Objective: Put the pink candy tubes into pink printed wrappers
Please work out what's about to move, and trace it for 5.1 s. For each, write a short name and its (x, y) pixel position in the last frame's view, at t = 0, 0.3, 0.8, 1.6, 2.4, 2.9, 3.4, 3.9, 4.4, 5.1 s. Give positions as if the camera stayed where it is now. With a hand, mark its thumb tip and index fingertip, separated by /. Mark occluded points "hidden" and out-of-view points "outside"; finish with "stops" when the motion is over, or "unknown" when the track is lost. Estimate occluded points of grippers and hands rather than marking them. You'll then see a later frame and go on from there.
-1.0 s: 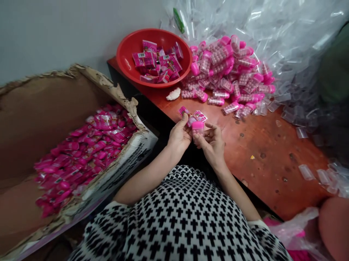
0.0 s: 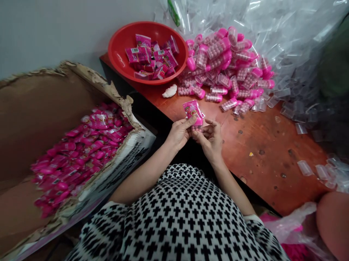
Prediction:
pink printed wrapper: (192, 111) (196, 110) (198, 112) (195, 113) (191, 114) (188, 116) (113, 112) hidden hidden hidden
pink candy tube: (196, 125) (198, 125) (199, 127) (198, 128) (194, 130) (193, 131) (126, 118) hidden hidden hidden
pink printed wrapper: hidden hidden hidden hidden hidden (196, 115) (196, 115) (196, 115) (196, 116) (180, 138)
left hand: (198, 116)/(197, 123) (201, 119)/(198, 126) (204, 121)/(201, 126) (202, 123)/(201, 130) (196, 122)/(195, 128) (196, 128)/(195, 131) (125, 119)/(152, 111) (195, 117)/(196, 113) (197, 120)/(199, 116) (186, 130)/(190, 133)
right hand: (195, 132)/(206, 121) (197, 130)/(208, 121) (199, 129)/(209, 121) (199, 129)/(207, 125) (196, 132)/(201, 126) (192, 134)/(199, 129) (188, 128)/(195, 125) (206, 125)/(208, 128) (207, 127)/(209, 129) (185, 131)/(188, 120)

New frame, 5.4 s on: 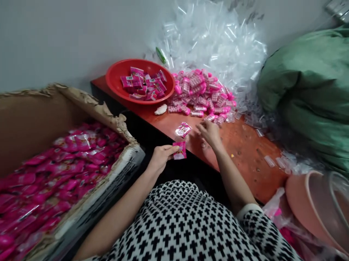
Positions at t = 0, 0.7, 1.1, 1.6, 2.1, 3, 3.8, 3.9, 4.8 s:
pink printed wrapper: (179, 150) (173, 126) (173, 123) (177, 115) (180, 113) (181, 113) (182, 119) stops
pink candy tube: (209, 118) (201, 117) (185, 130) (184, 128) (184, 129) (182, 130) (181, 135) (181, 135) (183, 132)
left hand: (181, 147)/(179, 149) (169, 123)/(169, 125) (169, 120)/(170, 121) (180, 118)/(178, 121) (186, 121)/(183, 128) (187, 123)/(182, 131) (189, 131)/(185, 136) (190, 131)/(188, 135) (184, 125)/(183, 132)
right hand: (196, 124)/(197, 127) (200, 119)/(202, 122) (184, 136)/(185, 136) (183, 134)/(184, 134) (183, 133)/(182, 134) (181, 133)/(179, 135) (180, 138)/(180, 142) (179, 138)/(180, 142) (180, 137)/(182, 139)

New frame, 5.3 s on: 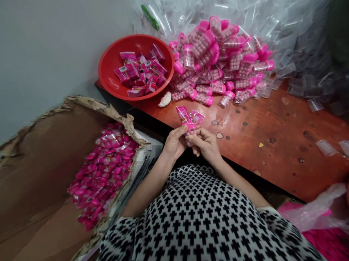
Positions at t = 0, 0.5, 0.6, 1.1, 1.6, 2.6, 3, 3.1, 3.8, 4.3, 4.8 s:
pink printed wrapper: (184, 115) (182, 116) (182, 115) (182, 115) (181, 115) (170, 106) (176, 110) (177, 111) (178, 114) (182, 111) (183, 110)
pink candy tube: (190, 133) (190, 132) (189, 130) (188, 134) (188, 134) (178, 126) (184, 129) (186, 129) (187, 131) (188, 129) (189, 128)
left hand: (189, 125)/(190, 134) (190, 127)/(189, 132) (190, 125)/(189, 131) (187, 126)/(188, 131) (187, 125)/(188, 132) (173, 113)/(179, 120) (177, 116)/(187, 119) (178, 116)/(190, 121) (187, 119)/(190, 124) (186, 120)/(193, 125) (183, 118)/(190, 124)
right hand: (189, 136)/(190, 137) (186, 136)/(189, 138) (186, 136)/(189, 138) (196, 128)/(191, 125) (195, 127)/(190, 126) (184, 168)/(186, 171) (187, 139)/(191, 130) (186, 137)/(190, 132) (189, 137)/(192, 135) (191, 135)/(195, 134) (193, 134)/(197, 133)

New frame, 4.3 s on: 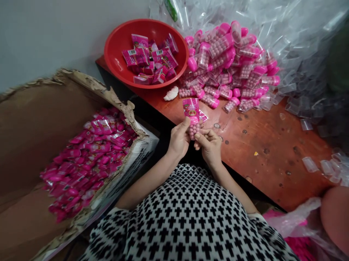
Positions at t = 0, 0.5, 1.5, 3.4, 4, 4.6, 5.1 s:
pink printed wrapper: (191, 108) (191, 107) (191, 113) (202, 111) hidden hidden hidden
pink candy tube: (194, 128) (195, 127) (195, 130) (208, 121) hidden hidden hidden
pink printed wrapper: (202, 116) (202, 116) (202, 116) (202, 116) (202, 116) (198, 121) (196, 121)
left hand: (194, 118)/(199, 124) (191, 115)/(196, 122) (198, 120)/(196, 128) (216, 132)/(215, 132) (200, 122)/(199, 113) (196, 116)/(198, 116) (195, 119)/(197, 117)
right hand: (195, 134)/(198, 133) (197, 133)/(201, 132) (196, 136)/(199, 135) (206, 129)/(203, 126) (225, 130)/(224, 130) (207, 118)/(209, 115) (206, 119)/(207, 117)

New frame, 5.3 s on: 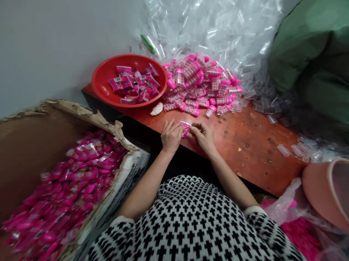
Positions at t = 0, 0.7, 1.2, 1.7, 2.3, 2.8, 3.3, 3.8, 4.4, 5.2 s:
pink printed wrapper: (185, 129) (182, 129) (183, 128) (189, 125) (188, 127) (179, 128) (183, 127) (185, 123) (188, 121) (191, 125)
pink candy tube: (224, 109) (224, 109) (224, 109) (224, 109) (222, 112) (219, 114) (194, 135) (192, 134) (193, 136) (189, 140)
left hand: (183, 128)/(184, 127) (163, 116)/(159, 108) (177, 127)/(176, 118) (188, 131)/(192, 124) (193, 129)/(188, 132) (177, 123)/(177, 127) (186, 123)/(184, 128) (193, 126)/(191, 133) (196, 127)/(192, 134) (196, 132)/(194, 137)
right hand: (191, 127)/(192, 126) (192, 130)/(192, 129) (196, 130)/(195, 131) (196, 125)/(197, 123) (219, 104)/(221, 106) (215, 119)/(223, 110) (192, 141)/(200, 131) (191, 141)/(201, 127) (193, 138)/(201, 126) (195, 135)/(199, 127)

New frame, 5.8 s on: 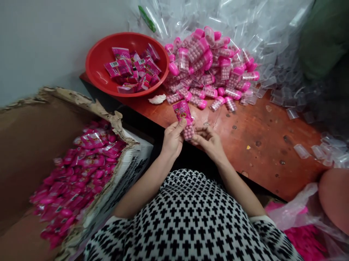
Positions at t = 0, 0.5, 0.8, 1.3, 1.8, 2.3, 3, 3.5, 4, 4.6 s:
pink printed wrapper: (182, 111) (184, 110) (186, 112) (184, 115) (183, 116) (186, 118) (182, 118) (185, 118) (197, 109) (193, 114)
pink candy tube: (188, 130) (192, 129) (191, 132) (191, 133) (192, 133) (190, 136) (190, 136) (192, 134) (197, 128) (194, 131)
left hand: (188, 119)/(190, 124) (193, 121)/(189, 127) (192, 122)/(193, 127) (192, 123)/(194, 126) (193, 126)/(193, 132) (195, 129)/(195, 133) (195, 129)/(199, 131) (192, 122)/(195, 128) (191, 126)/(191, 121) (186, 127)/(188, 126)
right hand: (194, 134)/(198, 129) (193, 136)/(198, 134) (194, 138)/(197, 138) (194, 139)/(196, 139) (194, 140)/(198, 139) (192, 142)/(196, 143) (194, 141)/(196, 142) (195, 138)/(196, 138) (202, 130)/(198, 135) (197, 134)/(194, 139)

